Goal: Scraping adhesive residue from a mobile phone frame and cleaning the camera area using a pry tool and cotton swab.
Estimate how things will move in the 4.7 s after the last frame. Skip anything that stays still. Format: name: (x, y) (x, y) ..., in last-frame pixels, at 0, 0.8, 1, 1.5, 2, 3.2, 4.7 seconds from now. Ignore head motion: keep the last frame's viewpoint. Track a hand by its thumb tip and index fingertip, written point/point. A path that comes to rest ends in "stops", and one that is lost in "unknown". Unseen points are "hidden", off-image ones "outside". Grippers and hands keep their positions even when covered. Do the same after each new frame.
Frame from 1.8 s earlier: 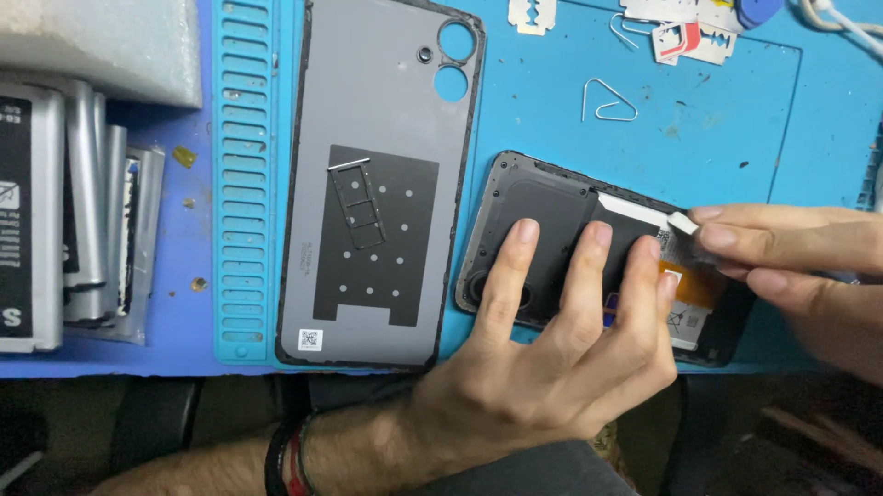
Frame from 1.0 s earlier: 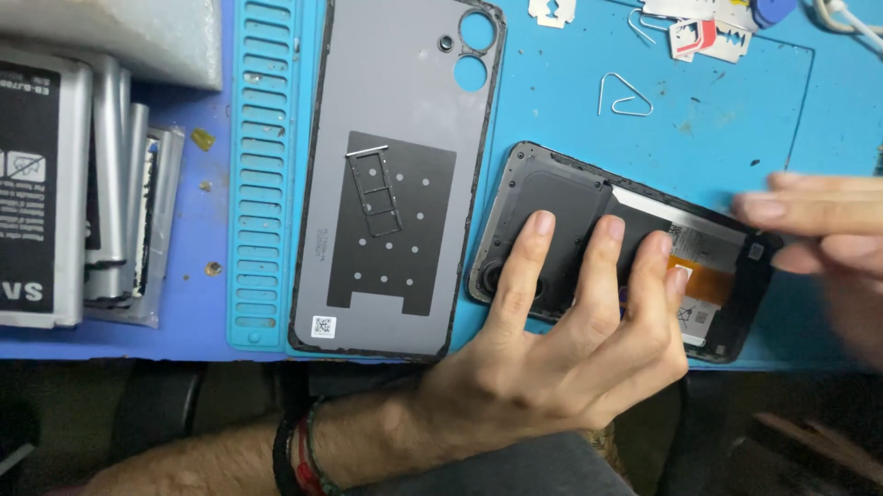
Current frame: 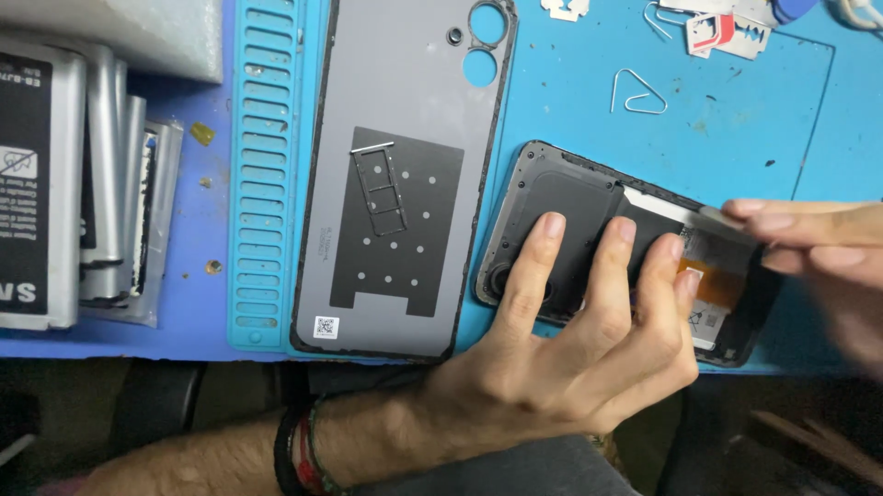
metal pry tool: (748, 231) (714, 223) (730, 229) (731, 230) (701, 216) (702, 210) (685, 205)
left hand: (691, 288)/(675, 272) (693, 285)/(662, 278) (691, 280)/(660, 280) (693, 285)/(662, 282) (692, 285)/(659, 282) (683, 286)/(652, 286) (673, 263)/(651, 284)
right hand: (820, 272)/(809, 243) (783, 262)/(750, 232) (787, 271)/(742, 228) (793, 273)/(745, 232) (768, 252)/(729, 218) (753, 249)/(723, 215) (744, 248)/(695, 202)

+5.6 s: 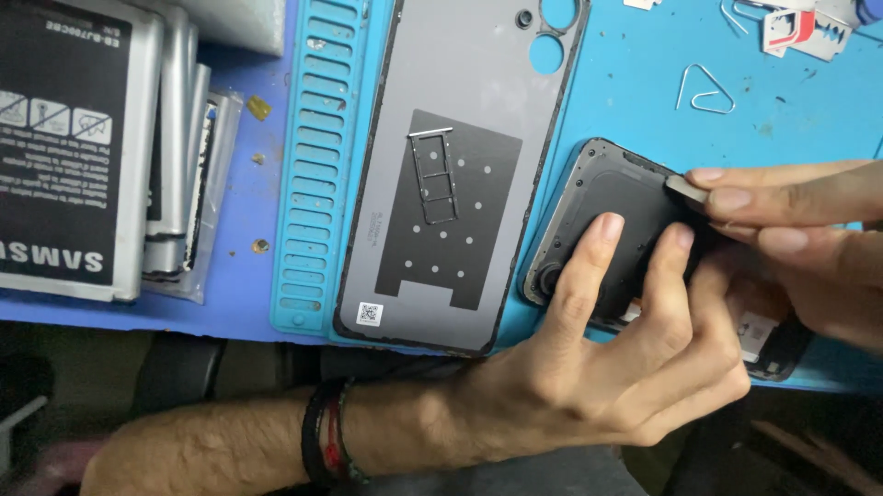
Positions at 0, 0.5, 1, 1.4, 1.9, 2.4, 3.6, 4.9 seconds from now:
opened black smartphone: (672, 259) (672, 261) (671, 261) (668, 258) (667, 259) (661, 262) (706, 274) (690, 270)
metal pry tool: (704, 200) (699, 201) (694, 196) (725, 201) (701, 184) (688, 180) (748, 207) (687, 183)
left hand: (722, 315)/(700, 296) (719, 312)/(704, 299) (718, 314)/(702, 300) (712, 312)/(695, 296) (706, 313)/(696, 300) (709, 315)/(701, 291) (729, 327)/(712, 305) (729, 307)/(682, 322)
right hand: (774, 248)/(718, 199) (773, 251)/(720, 204) (771, 252)/(721, 202) (784, 253)/(734, 204) (765, 243)/(733, 196) (762, 240)/(718, 186) (805, 255)/(794, 231) (773, 282)/(776, 242)

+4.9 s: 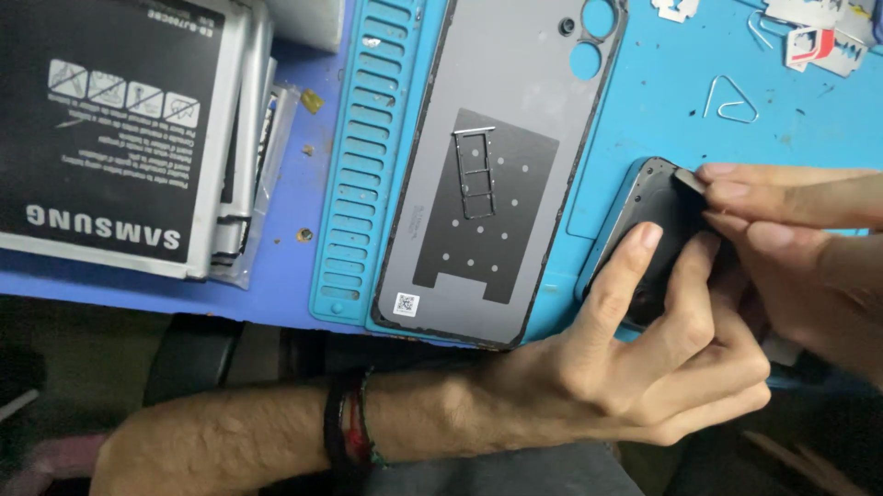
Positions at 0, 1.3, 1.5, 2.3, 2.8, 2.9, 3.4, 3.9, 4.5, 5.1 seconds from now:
opened black smartphone: (715, 271) (729, 271) (733, 271) (726, 270) (724, 273) (728, 271) (732, 273) (720, 274) stops
metal pry tool: (704, 190) (723, 201) (741, 211) (716, 207) (713, 205) (733, 208) (728, 205) (702, 200) (730, 204) (695, 194)
left hand: (753, 307)/(706, 321) (753, 280)/(723, 314) (764, 285)/(728, 312) (757, 293)/(724, 309) (761, 286)/(720, 321) (760, 284)/(719, 320) (766, 292)/(725, 321) (764, 292)/(719, 318) (760, 288)/(718, 317) (768, 305)/(719, 318)
right hand: (784, 288)/(790, 249) (794, 243)/(749, 219) (793, 242)/(750, 218) (787, 251)/(741, 217) (780, 245)/(739, 215) (793, 243)/(752, 221) (795, 247)/(760, 224) (762, 234)/(720, 200) (776, 242)/(728, 200) (767, 237)/(715, 204)

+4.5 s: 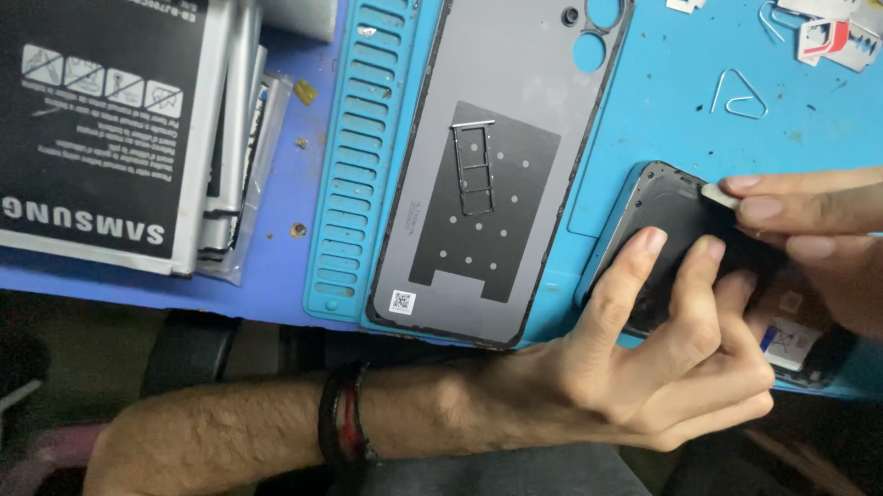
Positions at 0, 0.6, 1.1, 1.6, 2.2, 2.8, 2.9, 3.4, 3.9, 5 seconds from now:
metal pry tool: (734, 204) (700, 192) (702, 193) (701, 189) (705, 190) (715, 191) (711, 188) (720, 195) (660, 189) (660, 178)
left hand: (761, 291)/(717, 320) (768, 308)/(718, 321) (765, 309)/(711, 327) (764, 302)/(714, 328) (778, 307)/(714, 328) (758, 337)/(715, 327) (738, 338)/(716, 319) (738, 353)/(733, 324) stops
right hand: (781, 243)/(733, 200) (772, 239)/(719, 204) (768, 237)/(722, 200) (763, 243)/(713, 194) (758, 235)/(715, 190) (751, 227)/(704, 187) (771, 226)/(717, 192) (760, 233)/(725, 190) (743, 210)/(711, 198) (736, 213)/(677, 181)

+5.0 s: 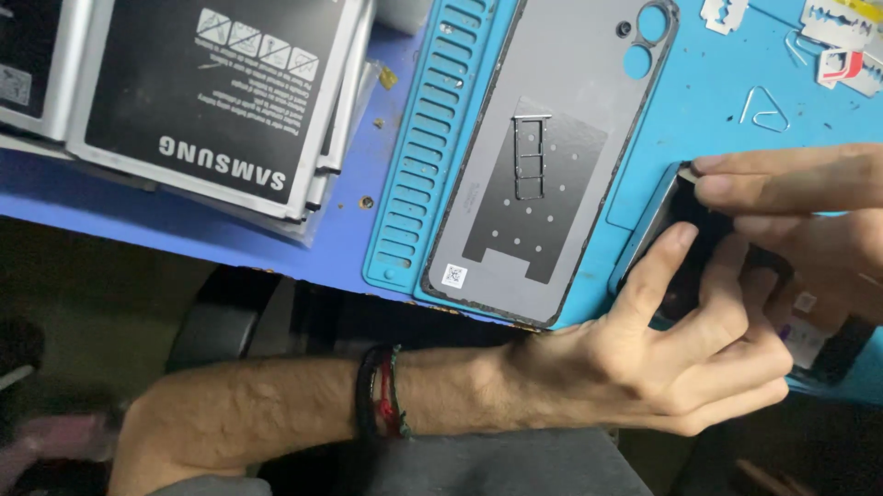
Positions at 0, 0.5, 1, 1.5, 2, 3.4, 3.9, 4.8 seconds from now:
opened black smartphone: (748, 273) (748, 273) (763, 275) (787, 289) (800, 289) (809, 295) (813, 294) (806, 291)
metal pry tool: (694, 179) (693, 176) (855, 172) outside (808, 298) outside stops
white toothbrush: hidden hidden hidden hidden hidden hidden outside (863, 246)
left hand: (758, 345)/(746, 319) (755, 346)/(740, 325) (785, 282)/(750, 311) (812, 320)/(787, 315) (795, 333)/(834, 323) (762, 333)/(790, 312) (783, 331)/(777, 323) (780, 319)/(760, 324)
right hand: (749, 224)/(694, 192) (761, 274)/(715, 228) (848, 216)/(844, 211) (838, 226)/(814, 193) (846, 392)/(826, 358) unknown

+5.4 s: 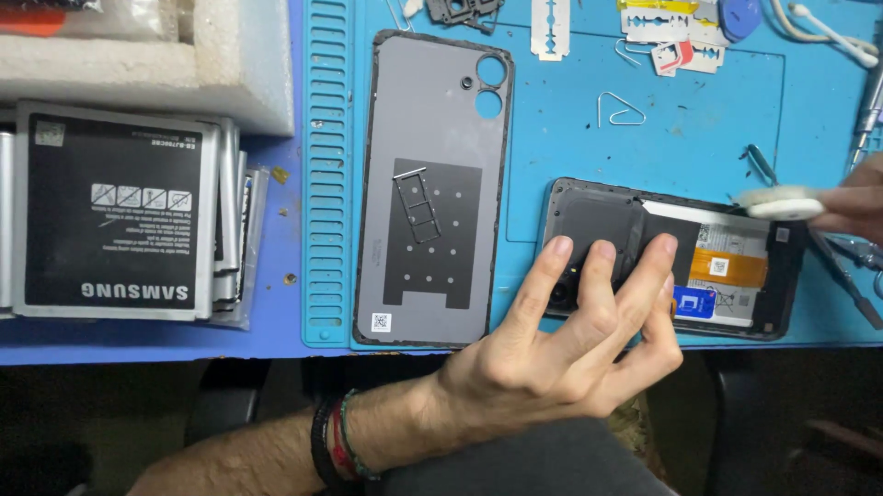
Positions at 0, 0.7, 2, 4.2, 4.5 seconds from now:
opened black smartphone: (675, 259) (665, 267) (657, 260) (682, 260) (692, 273)
white toothbrush: (811, 207) (720, 85) (581, 206) hidden (717, 231)
left hand: (654, 296)/(643, 300) (652, 311)/(634, 314) (641, 316)/(645, 298) (671, 285)/(660, 294) (674, 285)/(674, 297)
right hand: (808, 221)/(803, 198) (723, 124)/(735, 92) (621, 195)/(630, 196) unknown

